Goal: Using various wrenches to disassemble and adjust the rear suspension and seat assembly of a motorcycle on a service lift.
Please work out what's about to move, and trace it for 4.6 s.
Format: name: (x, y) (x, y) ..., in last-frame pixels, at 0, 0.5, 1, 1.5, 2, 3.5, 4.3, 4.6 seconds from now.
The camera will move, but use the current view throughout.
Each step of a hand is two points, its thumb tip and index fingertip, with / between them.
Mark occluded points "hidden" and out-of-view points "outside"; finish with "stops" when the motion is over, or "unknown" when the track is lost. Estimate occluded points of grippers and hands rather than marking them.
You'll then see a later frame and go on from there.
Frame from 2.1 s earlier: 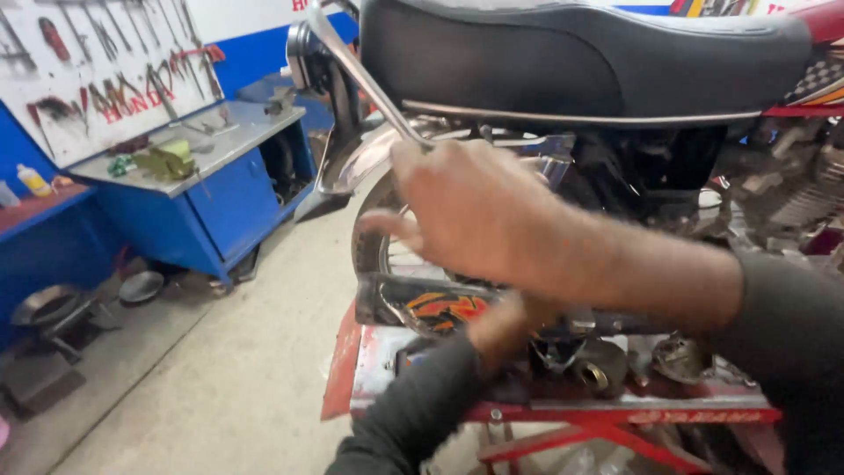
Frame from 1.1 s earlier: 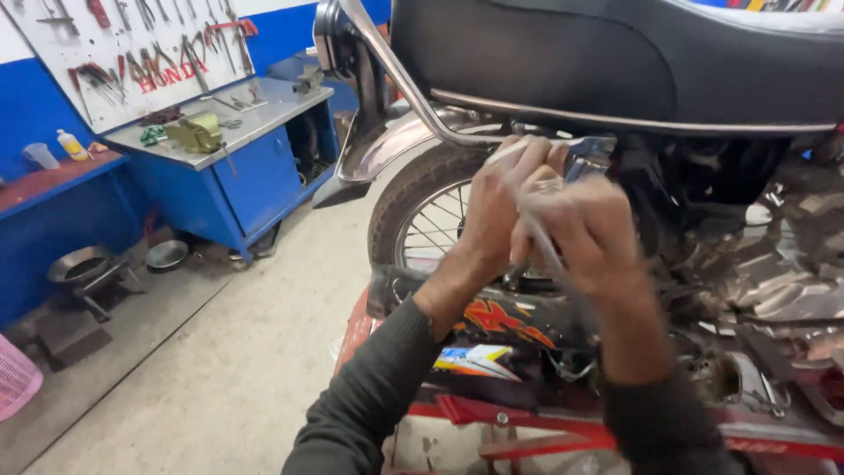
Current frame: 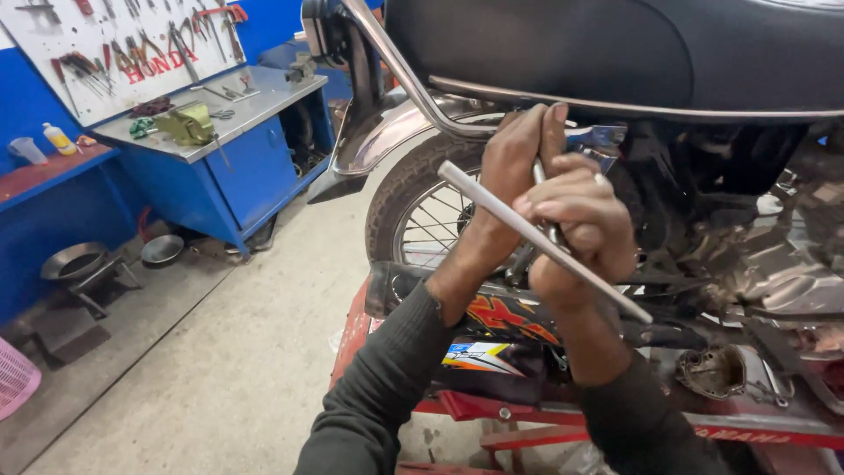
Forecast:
steel T-handle socket wrench: (551, 227) (551, 224) (549, 241) (572, 247) (566, 242) (563, 225) (558, 233) (572, 218)
left hand: (565, 115)/(558, 146) (567, 115)/(558, 143) (560, 116)/(551, 153) (565, 117)/(558, 152) (562, 116)/(561, 151) (561, 98)/(563, 143) stops
right hand: (579, 247)/(537, 224) (577, 261)/(540, 227) (610, 263)/(528, 241) (604, 216)/(543, 260) (557, 233)/(540, 248) (577, 302)/(563, 220) (563, 254)/(540, 220) (511, 288)/(597, 217)

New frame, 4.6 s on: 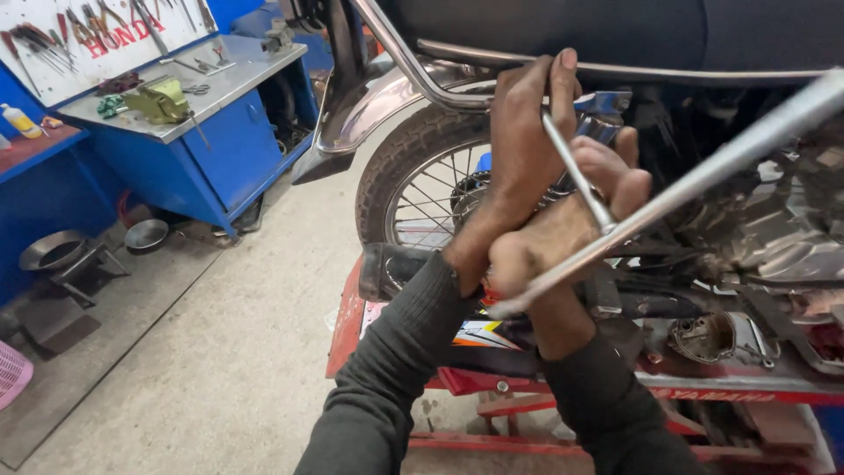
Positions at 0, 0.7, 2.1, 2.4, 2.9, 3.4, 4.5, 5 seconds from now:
steel T-handle socket wrench: (584, 189) (572, 203) (693, 337) (602, 424) (546, 420) (513, 387) (523, 393) (526, 400)
left hand: (570, 54)/(573, 104) (558, 85)/(532, 78) (541, 331)/(540, 314) (489, 394)/(486, 384) (440, 415)/(434, 401) (431, 369)/(422, 358) (414, 358)/(411, 355) (424, 361)/(417, 357)
right hand: (520, 268)/(616, 188) (586, 226)/(552, 229) (831, 348)/(796, 338) (592, 408)/(581, 410) (540, 411)/(539, 411) (512, 379)/(508, 380) (520, 382)/(514, 379) (523, 389)/(519, 388)

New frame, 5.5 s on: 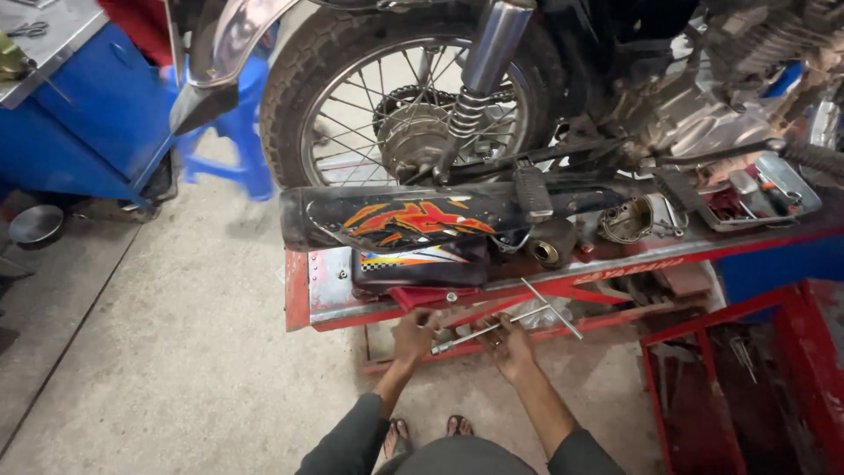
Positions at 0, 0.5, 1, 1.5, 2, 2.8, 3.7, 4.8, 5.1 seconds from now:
steel T-handle socket wrench: (501, 326) (530, 326) (526, 326) (502, 318) (488, 307) (472, 301) (475, 294) stops
left hand: (440, 314)/(437, 316) (489, 338)/(481, 357) (491, 341)/(478, 360) (470, 335)/(459, 359) (461, 329)/(453, 356) (452, 331)/(438, 360) stops
right hand: (503, 315)/(497, 316) (517, 322)/(514, 321) (513, 323)/(509, 324) (489, 319)/(485, 318) (472, 310)/(467, 311) (457, 309)/(445, 321) (458, 303)/(443, 310) stops

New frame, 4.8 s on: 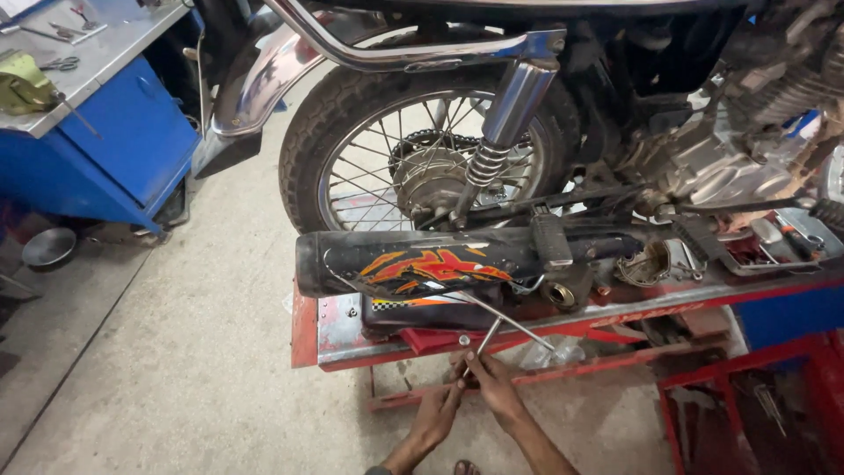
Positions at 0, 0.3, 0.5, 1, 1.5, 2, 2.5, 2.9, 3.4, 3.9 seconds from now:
steel T-handle socket wrench: (487, 340) (488, 343) (485, 347) (485, 350) (492, 349) (497, 359) stops
left hand: (464, 382)/(452, 408) (463, 385)/(451, 413) (463, 386)/(451, 416) (462, 388)/(462, 411) (467, 389)/(457, 416) (471, 402)/(474, 380) (467, 403)/(472, 388) (464, 404)/(468, 382) (474, 387)/(476, 365) (466, 406)/(474, 390)
right hand: (469, 353)/(452, 364) (469, 358)/(453, 366) (469, 357)/(452, 367) (468, 361)/(459, 376) (473, 363)/(464, 378) (477, 370)/(471, 376) (474, 373)/(465, 387) (469, 375)/(460, 392) (471, 370)/(463, 391) (473, 373)/(464, 383)

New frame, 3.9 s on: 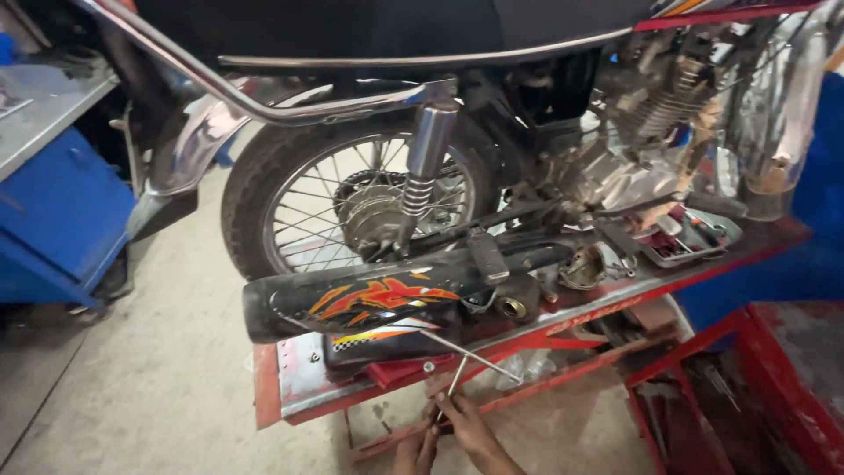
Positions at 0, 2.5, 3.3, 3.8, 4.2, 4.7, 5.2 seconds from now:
steel T-handle socket wrench: (455, 380) (451, 383) (456, 392) (458, 386) (449, 391) (474, 376) (463, 380)
left hand: (436, 428)/(443, 411) (429, 434)/(435, 432) (438, 428)/(441, 411) (438, 424)/(439, 453) (443, 425)/(449, 420) (456, 411)/(464, 405) (478, 463)/(490, 465)
right hand: (438, 394)/(432, 406) (433, 399)/(427, 417) (438, 402)/(432, 422) (442, 397)/(434, 416) (434, 405)/(428, 415) (458, 389)/(447, 398) (451, 385)/(440, 403)

